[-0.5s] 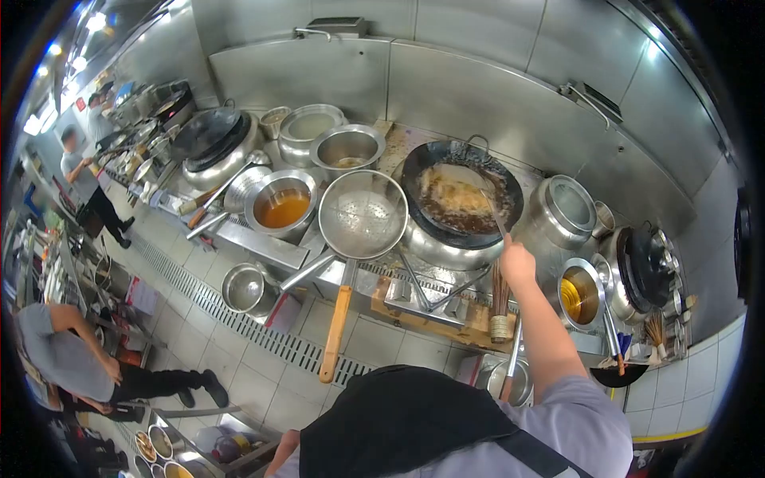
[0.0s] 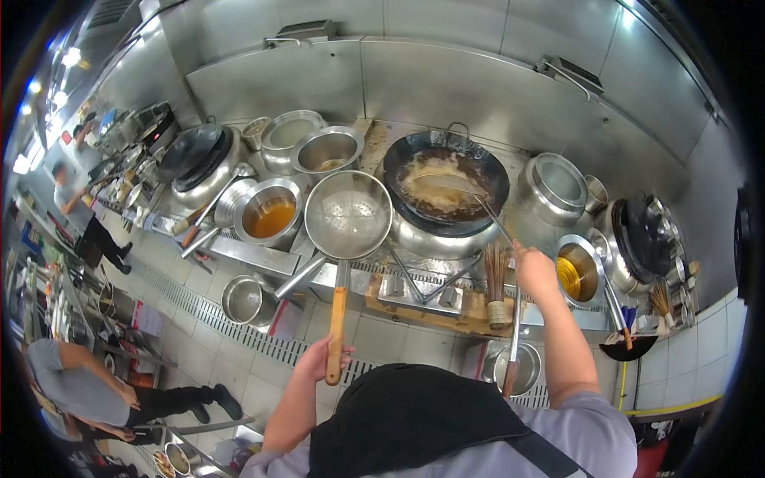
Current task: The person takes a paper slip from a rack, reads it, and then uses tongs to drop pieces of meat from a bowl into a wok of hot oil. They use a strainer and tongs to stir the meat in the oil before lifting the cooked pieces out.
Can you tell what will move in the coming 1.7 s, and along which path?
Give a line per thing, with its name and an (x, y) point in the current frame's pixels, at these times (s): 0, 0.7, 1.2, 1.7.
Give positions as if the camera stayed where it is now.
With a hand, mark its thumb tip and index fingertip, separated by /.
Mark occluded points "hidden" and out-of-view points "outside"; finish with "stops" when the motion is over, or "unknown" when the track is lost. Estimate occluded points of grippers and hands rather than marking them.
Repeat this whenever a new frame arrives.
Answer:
large mesh strainer with wooden handle: (348, 231) (334, 228) (309, 204) (321, 189)
small fine-mesh skimmer with metal handle: (449, 186) (462, 149) (470, 164) (455, 177)
left hand: (330, 335)/(346, 336) (325, 382)/(324, 372) (314, 379)/(311, 366) (317, 364)/(314, 352)
right hand: (520, 257)/(518, 244) (527, 219)/(527, 214) (505, 220)/(505, 222) (518, 242)/(520, 247)

